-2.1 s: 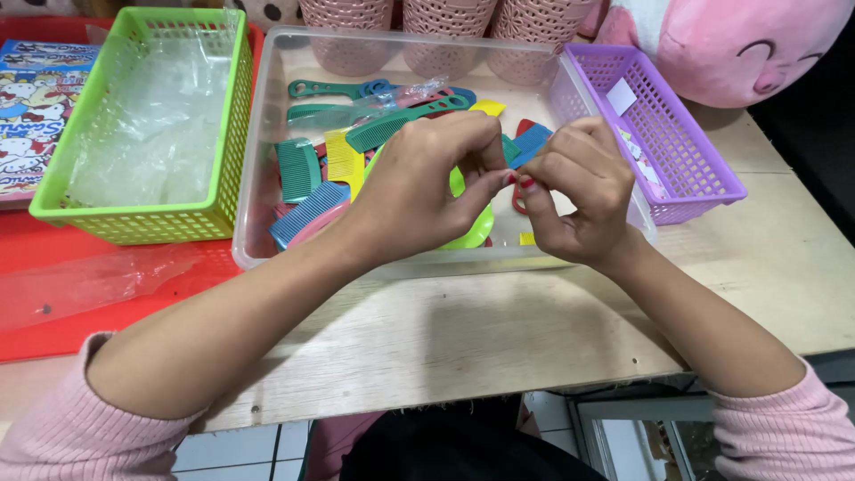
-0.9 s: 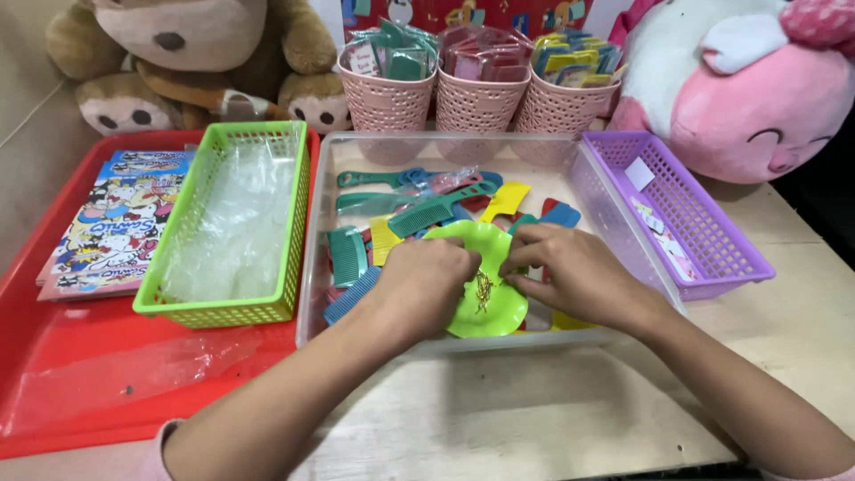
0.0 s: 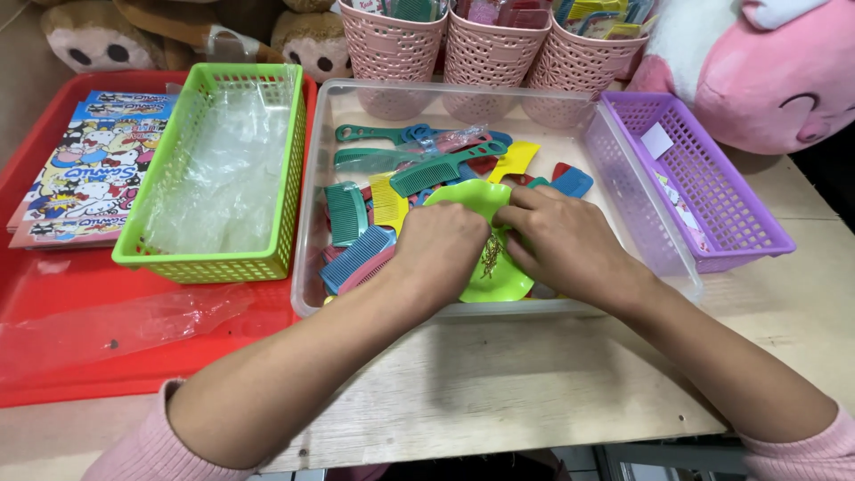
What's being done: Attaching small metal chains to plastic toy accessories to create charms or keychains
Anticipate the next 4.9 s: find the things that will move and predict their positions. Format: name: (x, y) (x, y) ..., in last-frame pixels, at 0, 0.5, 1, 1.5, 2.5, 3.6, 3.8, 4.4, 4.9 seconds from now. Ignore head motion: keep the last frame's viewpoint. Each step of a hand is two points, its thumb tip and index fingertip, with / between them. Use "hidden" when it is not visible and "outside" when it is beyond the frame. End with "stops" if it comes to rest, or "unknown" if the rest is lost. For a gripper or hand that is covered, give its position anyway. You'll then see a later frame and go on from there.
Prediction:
small gold metal chain piece: hidden hidden hidden hidden (502, 210) (517, 193) (520, 191) (531, 188) (534, 192)
left hand: (457, 234)/(463, 241) (462, 234)/(468, 242) (463, 228)/(474, 235) (460, 237)/(471, 242) (493, 212)/(488, 213) (508, 207)/(519, 196) (507, 197)/(516, 185) (525, 191)/(529, 191) (523, 193)/(533, 193)
right hand: (516, 237)/(503, 227) (510, 231)/(499, 228) (504, 244)/(501, 228) (505, 242)/(503, 229) (506, 224)/(506, 206) (524, 189)/(524, 194) (532, 184)/(531, 190) (534, 188)/(530, 195) (536, 188)/(529, 200)

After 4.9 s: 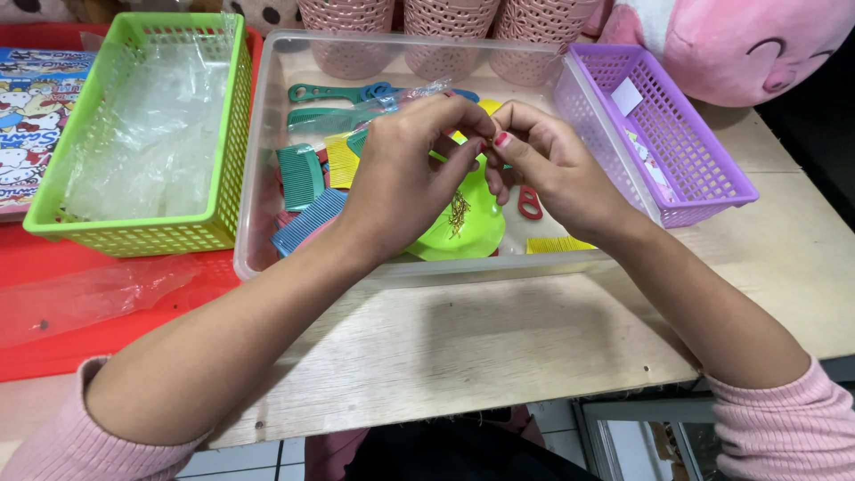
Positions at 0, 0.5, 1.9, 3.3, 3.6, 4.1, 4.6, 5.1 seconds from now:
small gold metal chain piece: (490, 140) (492, 143) (490, 144) (479, 182) (464, 202) (474, 184) (485, 164) (498, 167)
left hand: (478, 141)/(488, 139) (482, 140)/(483, 147) (490, 142)/(490, 140) (476, 175)/(469, 184) (461, 198)/(460, 205) (492, 185)/(457, 197) (484, 155)/(487, 162) (495, 158)/(494, 170)
right hand: (493, 136)/(487, 151) (495, 140)/(496, 150) (495, 139)/(497, 142) (480, 174)/(507, 171) (467, 201)/(487, 166) (478, 194)/(482, 173) (489, 162)/(500, 160) (499, 168)/(509, 176)

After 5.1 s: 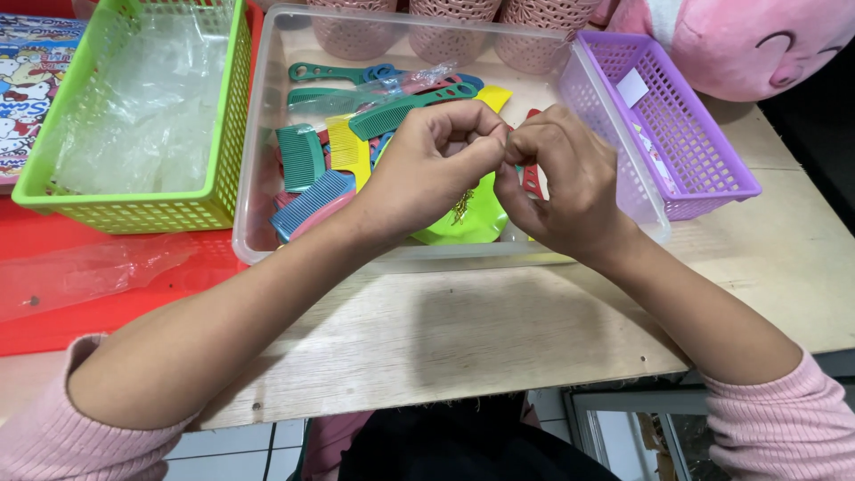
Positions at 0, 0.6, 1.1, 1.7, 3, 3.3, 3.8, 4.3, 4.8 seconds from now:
small gold metal chain piece: (505, 152) (520, 141) (524, 141) (524, 130) (532, 136) (530, 129) (529, 134) (527, 138) (518, 143)
left hand: (502, 143)/(501, 155) (523, 137)/(523, 140) (525, 142)/(527, 142) (518, 131)/(520, 124) (527, 129)/(519, 131) (507, 104)/(511, 122) (527, 125)/(502, 137) (519, 126)/(515, 129) (504, 133)/(498, 136)
right hand: (506, 153)/(516, 161) (527, 138)/(532, 132) (525, 136)/(538, 143) (528, 123)/(537, 123) (542, 134)/(548, 127) (536, 124)/(533, 124) (527, 134)/(528, 136) (533, 131)/(536, 133) (523, 134)/(526, 136)

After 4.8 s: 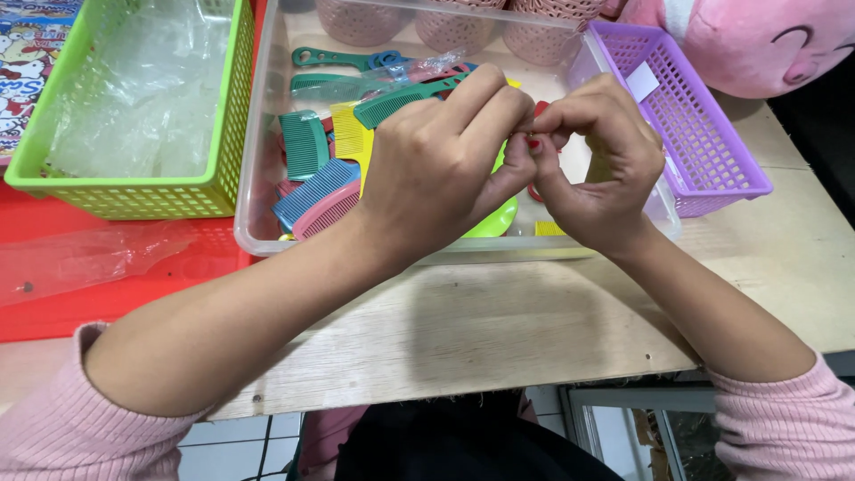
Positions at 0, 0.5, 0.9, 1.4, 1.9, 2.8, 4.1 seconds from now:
small gold metal chain piece: (529, 135) (525, 119) (527, 121) (531, 133) (545, 114) (507, 170) (509, 175)
left hand: (515, 124)/(509, 127) (516, 107)/(515, 114) (529, 117)/(505, 126) (517, 130)/(510, 125) (539, 119)/(536, 117) (509, 168)/(498, 185) (518, 175)/(490, 185)
right hand: (534, 125)/(537, 128) (532, 113)/(539, 121) (528, 117)/(533, 125) (532, 131)/(540, 137) (542, 111)/(550, 114) (509, 167)/(516, 164) (507, 172)/(513, 163)

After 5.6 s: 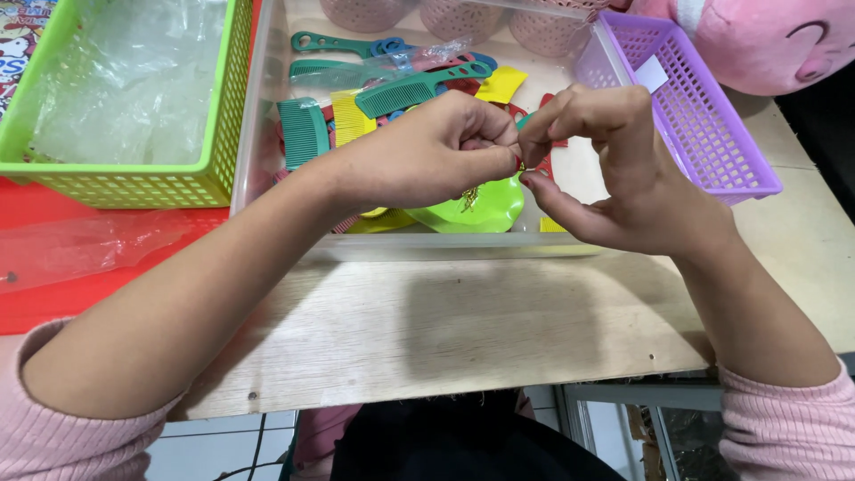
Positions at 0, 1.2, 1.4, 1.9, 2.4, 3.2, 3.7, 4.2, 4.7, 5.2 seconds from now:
small gold metal chain piece: (521, 167) (527, 173) (517, 139) (533, 127) (561, 143) (547, 139) (535, 139) (527, 121) (525, 117) (551, 124)
left hand: (515, 160)/(496, 184) (523, 168)/(523, 190) (506, 133)/(502, 138) (529, 133)/(515, 121) (553, 155)/(542, 139) (546, 139)/(536, 145) (525, 144)/(517, 139) (518, 126)/(511, 123) (504, 118)/(523, 122) (536, 122)/(540, 123)
right hand: (526, 176)/(557, 130) (524, 175)/(539, 131) (522, 140)/(548, 78) (549, 122)/(545, 122) (549, 148)/(550, 143) (543, 140)/(542, 143) (538, 137)/(538, 153) (524, 121)/(528, 131) (546, 117)/(538, 129) (553, 128)/(560, 126)

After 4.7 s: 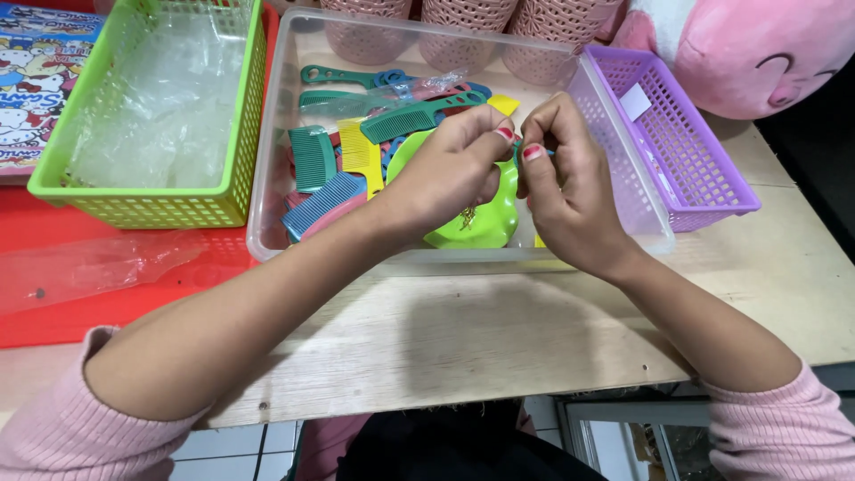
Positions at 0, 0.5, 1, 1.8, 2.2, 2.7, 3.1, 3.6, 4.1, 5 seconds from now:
small gold metal chain piece: (518, 142) (541, 147) (531, 152) (516, 145) (517, 148) (495, 157) hidden hidden hidden hidden
left hand: (499, 142)/(517, 146) (528, 146)/(531, 146) (526, 135)/(511, 139) (503, 139)/(502, 137) (506, 144)/(504, 146) (480, 159)/(476, 158) (466, 175)/(467, 146) (427, 208)/(434, 194) (438, 225)/(429, 202) (422, 204)/(423, 198)
right hand: (537, 141)/(530, 152) (544, 151)/(549, 149) (537, 147)/(540, 153) (522, 146)/(547, 115) (524, 147)/(559, 93) (498, 160)/(505, 150) (490, 171)/(507, 175) (487, 179)/(500, 178) stops

